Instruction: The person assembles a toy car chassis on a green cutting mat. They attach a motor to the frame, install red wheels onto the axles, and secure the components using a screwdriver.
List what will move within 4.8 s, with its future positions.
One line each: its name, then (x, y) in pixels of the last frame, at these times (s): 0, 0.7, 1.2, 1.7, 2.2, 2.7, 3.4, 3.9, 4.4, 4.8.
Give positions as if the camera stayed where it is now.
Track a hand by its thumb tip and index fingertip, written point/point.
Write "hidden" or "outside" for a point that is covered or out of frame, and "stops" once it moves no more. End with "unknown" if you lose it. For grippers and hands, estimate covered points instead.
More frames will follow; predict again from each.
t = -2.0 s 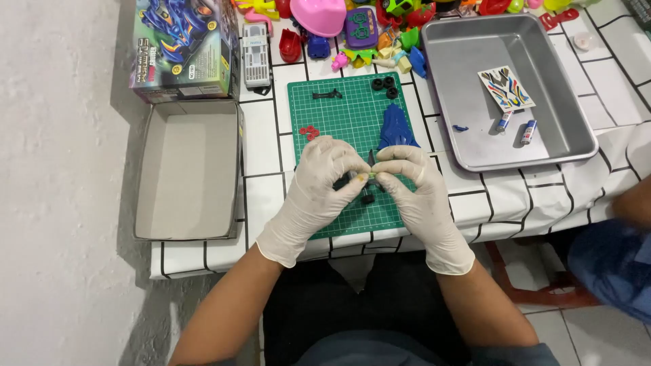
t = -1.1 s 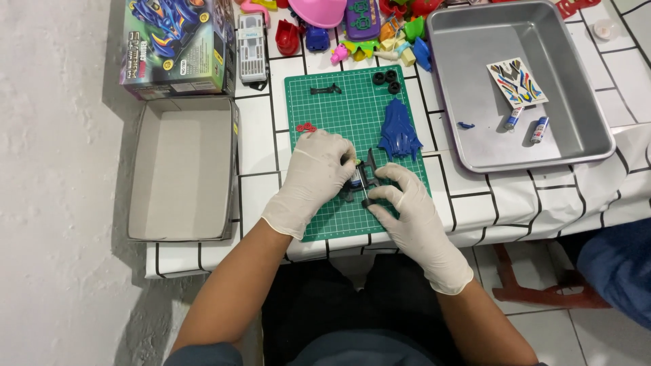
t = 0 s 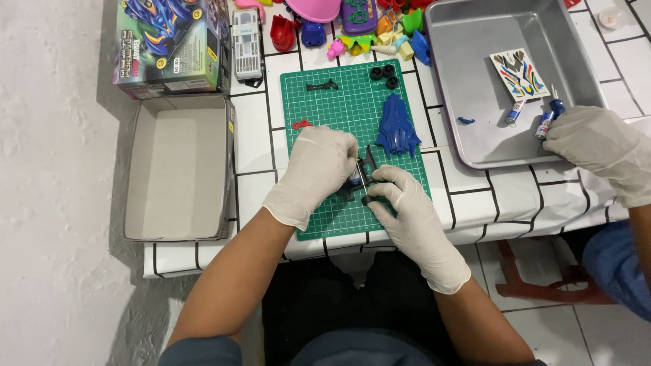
black toy car chassis: (356, 178) (356, 178) (356, 178) (341, 179) (325, 177) (306, 138) (318, 134) (323, 139) stops
black wheel with metal axle: (367, 200) (367, 199) (368, 196) (370, 194) (376, 164) (352, 105) (360, 104) (361, 105) (360, 109) (354, 111)
left hand: (352, 164)/(348, 166) (351, 162)/(350, 162) (351, 163)/(355, 164) (355, 186)/(346, 158) (326, 147)/(328, 141) (307, 109)/(299, 93) (320, 118)/(309, 106) (323, 120)/(314, 108) (327, 120)/(317, 106) (330, 122)/(319, 110)
right hand: (370, 202)/(369, 194) (370, 201)/(370, 194) (375, 197)/(375, 188) (376, 196)/(372, 183) (368, 167)/(375, 145) (347, 111)/(349, 85) (359, 112)/(358, 86) (358, 111)/(354, 90) (357, 115)/(353, 97) (351, 119)/(351, 99)

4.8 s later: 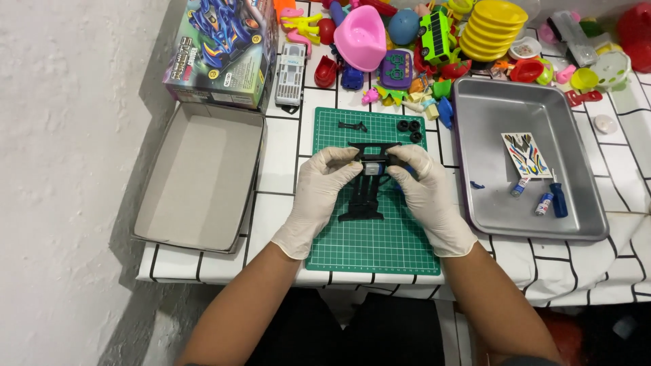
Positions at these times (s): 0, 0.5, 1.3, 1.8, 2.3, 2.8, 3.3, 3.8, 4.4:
black toy car chassis: (367, 183) (366, 182) (372, 110) (343, 95) (344, 107) (348, 113) stops
black wheel: (415, 137) (415, 137) (415, 137) (417, 137) (419, 137) (381, 134) stops
left hand: (365, 165)/(356, 151) (363, 163)/(357, 146) (386, 138)/(383, 102) (335, 95)/(352, 91) (344, 107)/(355, 105) (345, 107)/(359, 105) (348, 108)/(361, 108) stops
right hand: (386, 166)/(389, 149) (386, 169)/(388, 154) (386, 156)/(383, 143) (403, 147)/(402, 134) (413, 141)/(421, 136) (380, 142)/(379, 120) (380, 148)/(380, 125) (380, 145)/(381, 122) (382, 145)/(382, 128)

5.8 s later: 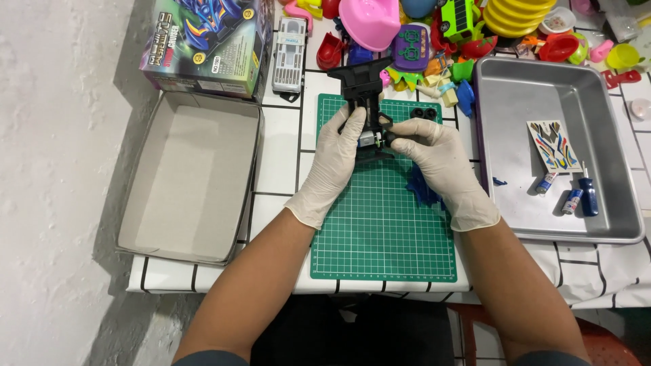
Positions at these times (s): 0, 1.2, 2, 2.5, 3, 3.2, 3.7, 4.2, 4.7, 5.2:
left hand: (373, 106)/(378, 94) (382, 111)/(387, 100) (378, 111)/(379, 95) (379, 116)/(376, 103) (379, 116)/(376, 105) (377, 116)/(376, 105) (376, 116)/(375, 105) (372, 113)/(370, 102) (376, 117)/(374, 106) (377, 117)/(375, 107)
right hand: (391, 142)/(391, 128) (390, 144)/(393, 136) (398, 132)/(397, 121) (410, 128)/(404, 116) (412, 139)/(401, 122) (409, 136)/(402, 117) (397, 140)/(393, 119) (402, 131)/(389, 128) (399, 132)/(390, 127) (396, 139)/(390, 127)

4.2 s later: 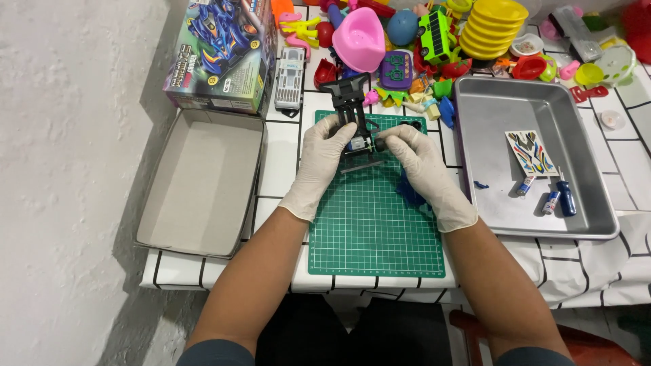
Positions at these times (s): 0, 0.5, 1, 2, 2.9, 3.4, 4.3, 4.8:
black toy car chassis: (354, 122) (355, 122) (356, 123) (357, 123) (385, 117) (387, 139) (354, 147) (375, 159)
black wheel with metal axle: hidden hidden hidden hidden (358, 143) (379, 169) (379, 122) (392, 125)
black wheel: (380, 144) (381, 145) (381, 145) (381, 146) (398, 148) (414, 150) (387, 162) (408, 159)
left hand: (360, 122)/(358, 114) (363, 125)/(361, 117) (364, 126)/(362, 117) (366, 127)/(365, 117) (349, 112)/(355, 102) (324, 111)/(330, 88) (315, 147)/(310, 124) (326, 119)/(332, 117)
right hand: (386, 137)/(376, 135) (385, 139)/(377, 135) (382, 145)/(376, 135) (384, 141)/(379, 144) (398, 133)/(401, 124) (403, 131)/(403, 122) (391, 139)/(389, 123) (408, 124)/(405, 113)

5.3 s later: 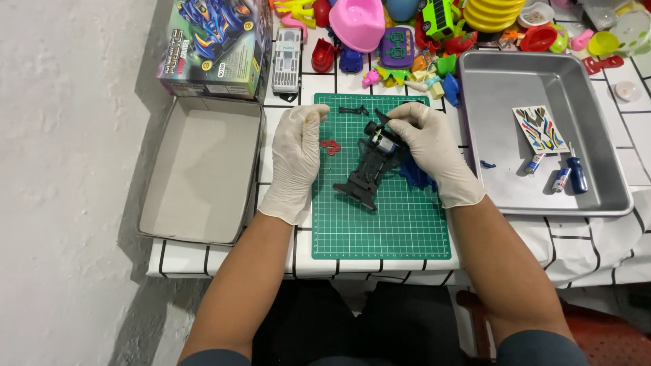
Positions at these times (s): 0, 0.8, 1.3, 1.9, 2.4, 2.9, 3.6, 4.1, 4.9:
black toy car chassis: (373, 163) (365, 129) (377, 166) (374, 175) (371, 186) stops
black wheel with metal axle: (370, 128) (366, 167) (358, 197) (354, 197) (354, 208) stops
black wheel: (408, 140) (402, 139) hidden hidden hidden (391, 206) stops
left hand: (310, 109)/(327, 107) (344, 127)/(344, 112) (375, 150)/(374, 140) (373, 155)/(370, 150) (358, 148)/(359, 143) (362, 156)/(363, 144) (362, 164)/(362, 147) (364, 166)/(364, 145) (367, 168)/(365, 149)
right hand: (390, 123)/(389, 111) (398, 162)/(406, 162) (397, 195)/(408, 161) (392, 175)/(397, 150) (387, 181)/(384, 169) (379, 169)/(374, 145) (375, 172)/(369, 151) (376, 170)/(368, 150) (374, 162)/(368, 152)

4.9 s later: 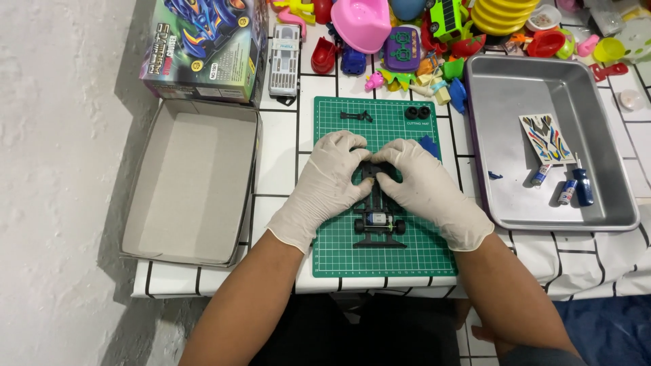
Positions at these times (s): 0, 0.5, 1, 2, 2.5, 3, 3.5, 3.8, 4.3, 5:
small red roller wheel: hidden hidden hidden (335, 157) (335, 157) (335, 157) (371, 160) (376, 161) (402, 154) (390, 158)
left hand: (372, 181)/(370, 160) (375, 182)/(367, 160) (372, 179)/(368, 157) (320, 128)/(321, 106) (332, 148)/(330, 143) (328, 156)/(327, 157) (377, 163)/(371, 145) (375, 159)/(371, 142) (381, 191)/(377, 156) (375, 191)/(373, 156)
right hand: (380, 176)/(373, 165) (381, 177)/(373, 164) (384, 183)/(373, 159) (385, 181)/(373, 160) (393, 157)/(382, 148) (391, 157)/(383, 149) (372, 170)/(369, 151) (372, 167)/(370, 151) (400, 163)/(398, 148) (390, 164)/(388, 155)

